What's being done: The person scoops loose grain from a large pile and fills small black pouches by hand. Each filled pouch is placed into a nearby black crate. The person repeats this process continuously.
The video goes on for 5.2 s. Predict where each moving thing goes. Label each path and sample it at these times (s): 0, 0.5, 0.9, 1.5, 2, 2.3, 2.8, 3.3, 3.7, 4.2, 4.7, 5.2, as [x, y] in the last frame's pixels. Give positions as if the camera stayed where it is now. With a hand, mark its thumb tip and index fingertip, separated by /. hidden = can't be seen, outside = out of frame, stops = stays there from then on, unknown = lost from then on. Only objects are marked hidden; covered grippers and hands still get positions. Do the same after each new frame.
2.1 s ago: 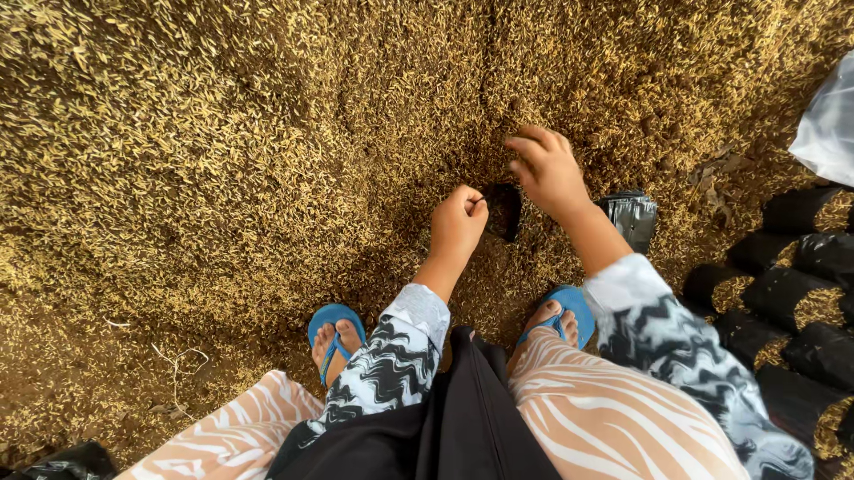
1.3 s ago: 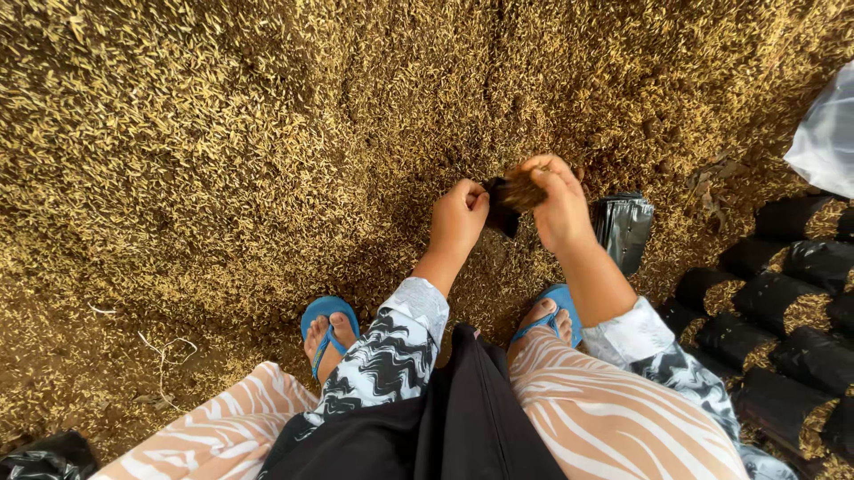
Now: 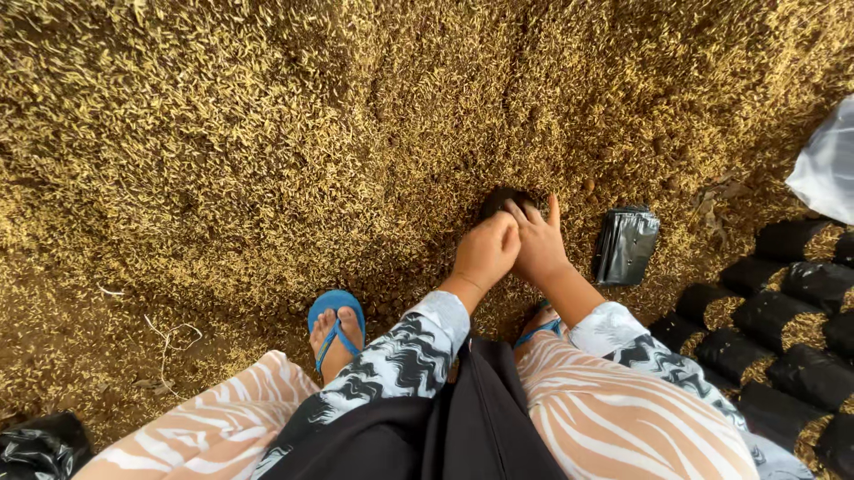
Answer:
black plastic pouch with grain: [506, 207] [530, 210] [514, 225] [522, 215] [507, 202] [508, 199] [513, 210] [516, 212] [512, 219] stops
left hand: [514, 229]/[509, 227] [519, 192]/[522, 170] [500, 232]/[486, 233] [506, 224]/[496, 223] [499, 218]/[490, 221] [496, 206]/[487, 211] [508, 221]/[476, 190] [524, 232]/[478, 198] [502, 215]/[491, 220] [466, 168]/[456, 154] [423, 157]/[413, 138] [486, 208]/[473, 210]
right hand: [504, 249]/[504, 215] [523, 218]/[544, 220] [522, 221]/[541, 196] [548, 217]/[548, 203] [513, 249]/[506, 210] [510, 238]/[502, 199] [569, 199]/[563, 179] [542, 202]/[541, 186] [549, 192]/[549, 189] [501, 200]/[493, 190] [418, 222]/[413, 196] [510, 196]/[511, 184]

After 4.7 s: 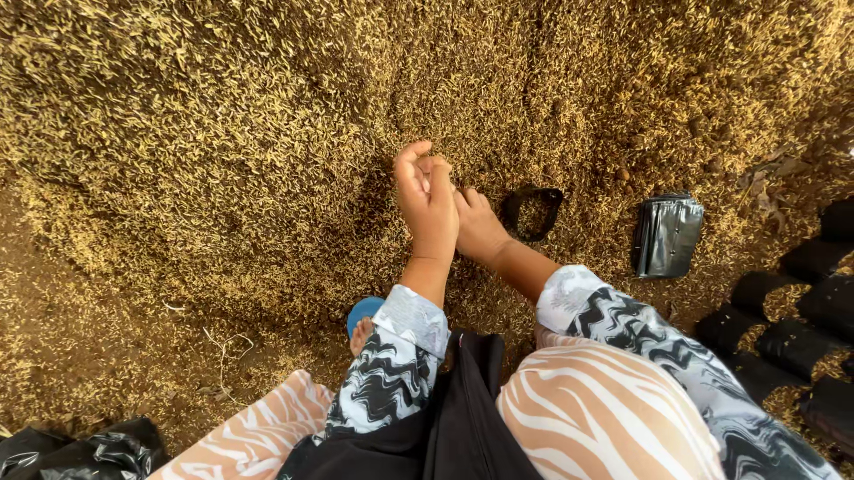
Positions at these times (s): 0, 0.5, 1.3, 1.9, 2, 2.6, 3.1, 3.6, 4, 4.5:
black plastic pouch with grain: [531, 213] [531, 213] [538, 207] [521, 162] [522, 158] [550, 190] stops
left hand: [442, 163]/[431, 145] [510, 207]/[498, 210] [516, 223]/[506, 228] [478, 173]/[478, 182] [477, 171]/[478, 180] [518, 200]/[517, 205] [536, 211]/[521, 211] [524, 202]/[517, 214] [523, 204]/[513, 214] [535, 178]/[527, 175]
right hand: [444, 226]/[438, 201] [533, 194]/[533, 182] [537, 246]/[524, 213] [548, 158]/[560, 131] [521, 183]/[535, 158] [615, 143]/[611, 140] [576, 169]/[576, 166] [554, 232]/[535, 197] [556, 226]/[536, 195] [547, 176]/[557, 163]

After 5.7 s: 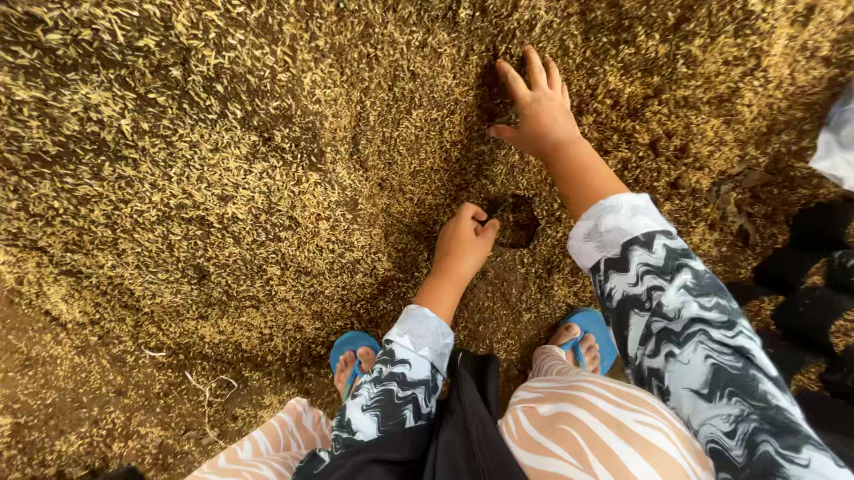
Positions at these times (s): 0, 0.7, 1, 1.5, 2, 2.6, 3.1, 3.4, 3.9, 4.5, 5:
black plastic pouch with grain: [511, 221] [511, 225] [509, 220] [502, 225] [487, 225] [504, 224] [507, 224] [507, 225] [510, 221] stops
left hand: [497, 224]/[480, 221] [501, 238]/[487, 242] [494, 235]/[489, 240] [491, 233]/[484, 240] [480, 238]/[473, 239] [481, 235]/[475, 237] [503, 239]/[481, 252] [500, 240]/[488, 245] [496, 233]/[488, 243] [508, 204]/[501, 200] [509, 223]/[487, 211]
right hand: [501, 128]/[504, 67] [517, 227]/[512, 212] [536, 260]/[512, 224] [528, 245]/[499, 217] [434, 170]/[398, 163] [464, 150]/[440, 119] [521, 197]/[524, 182] [532, 230]/[519, 216] [530, 266]/[505, 228] [520, 209]/[528, 194] [517, 233]/[541, 214]

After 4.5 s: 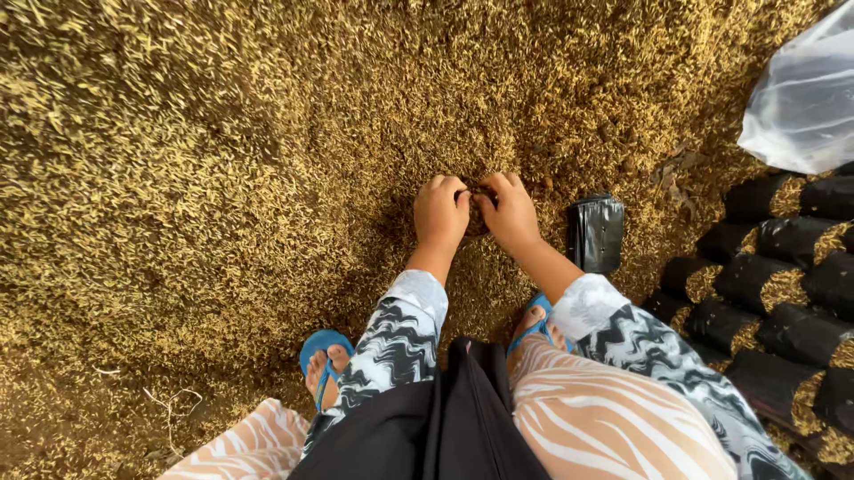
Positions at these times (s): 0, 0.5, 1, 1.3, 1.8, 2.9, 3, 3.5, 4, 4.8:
left hand: [468, 191]/[461, 188] [470, 210]/[449, 201] [464, 207]/[447, 207] [467, 214]/[450, 220] [457, 216]/[450, 221] [465, 195]/[460, 189] [465, 198]/[460, 192] [460, 222]/[453, 230] [470, 208]/[450, 224] [467, 220]/[451, 246]
right hand: [480, 196]/[487, 181] [479, 221]/[501, 201] [509, 195]/[468, 164] [513, 183]/[496, 170] [482, 236]/[473, 202] [472, 192]/[474, 178] [477, 198]/[476, 181] [494, 259]/[473, 220] [479, 200]/[485, 188] [509, 202]/[512, 186]

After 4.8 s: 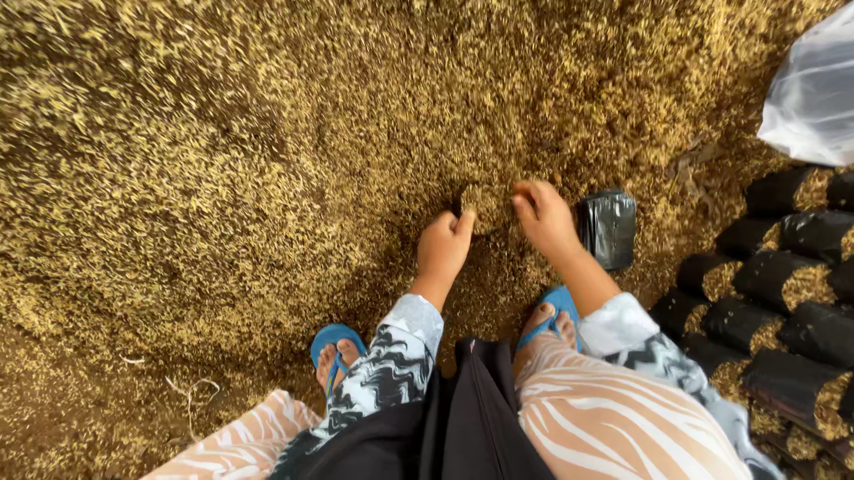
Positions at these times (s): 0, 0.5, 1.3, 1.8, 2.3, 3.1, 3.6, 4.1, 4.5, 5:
black plastic pouch with grain: [484, 208] [482, 209] [476, 204] [477, 205] [474, 204] [475, 213] [733, 318] outside outside hidden
left hand: [471, 215]/[456, 241] [468, 215]/[457, 223] [461, 211]/[456, 214] [474, 190]/[469, 181] [465, 212]/[449, 221] [463, 212]/[456, 216] [674, 247]/[651, 236] [730, 369]/[724, 358] [706, 364]/[698, 353] [656, 332]/[646, 325]
right hand: [513, 197]/[516, 181] [519, 193]/[517, 183] [483, 256]/[469, 214] [481, 190]/[483, 179] [485, 245]/[476, 215] [475, 245]/[470, 188] [713, 348]/[775, 283] outside outside outside

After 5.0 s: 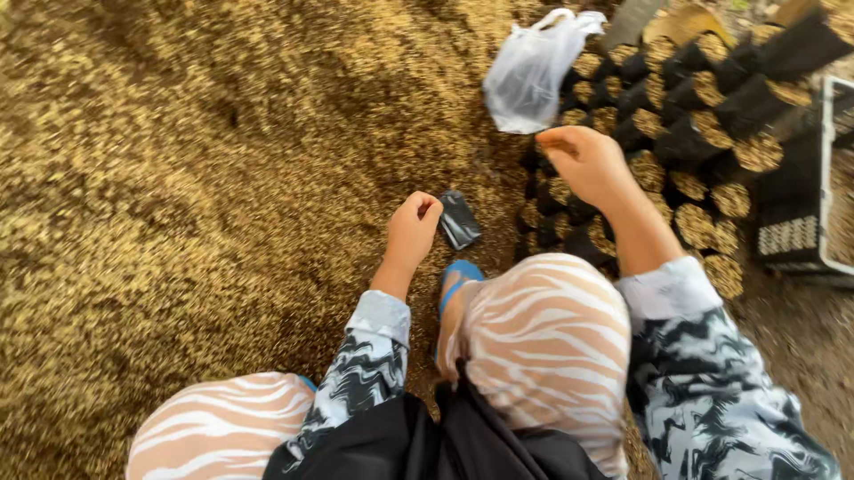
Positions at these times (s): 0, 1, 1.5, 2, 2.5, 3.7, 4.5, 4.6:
flat black plastic pouch: hidden [439, 210] [391, 221] [376, 228] [371, 226] [346, 210] stops
flat black plastic pouch: hidden hidden [399, 219] [432, 206] stops
left hand: [438, 204]/[436, 207] [414, 228]/[416, 226] [383, 223]/[385, 226] [367, 227]/[371, 231] [369, 227]/[371, 231] [347, 214]/[352, 215] [350, 209]/[352, 211] [352, 209]/[354, 211]
right hand: [553, 153]/[545, 137] [449, 205]/[451, 202] [403, 213]/[404, 215] [436, 214]/[443, 204] [374, 221]/[375, 221] [357, 205]/[358, 208] stops

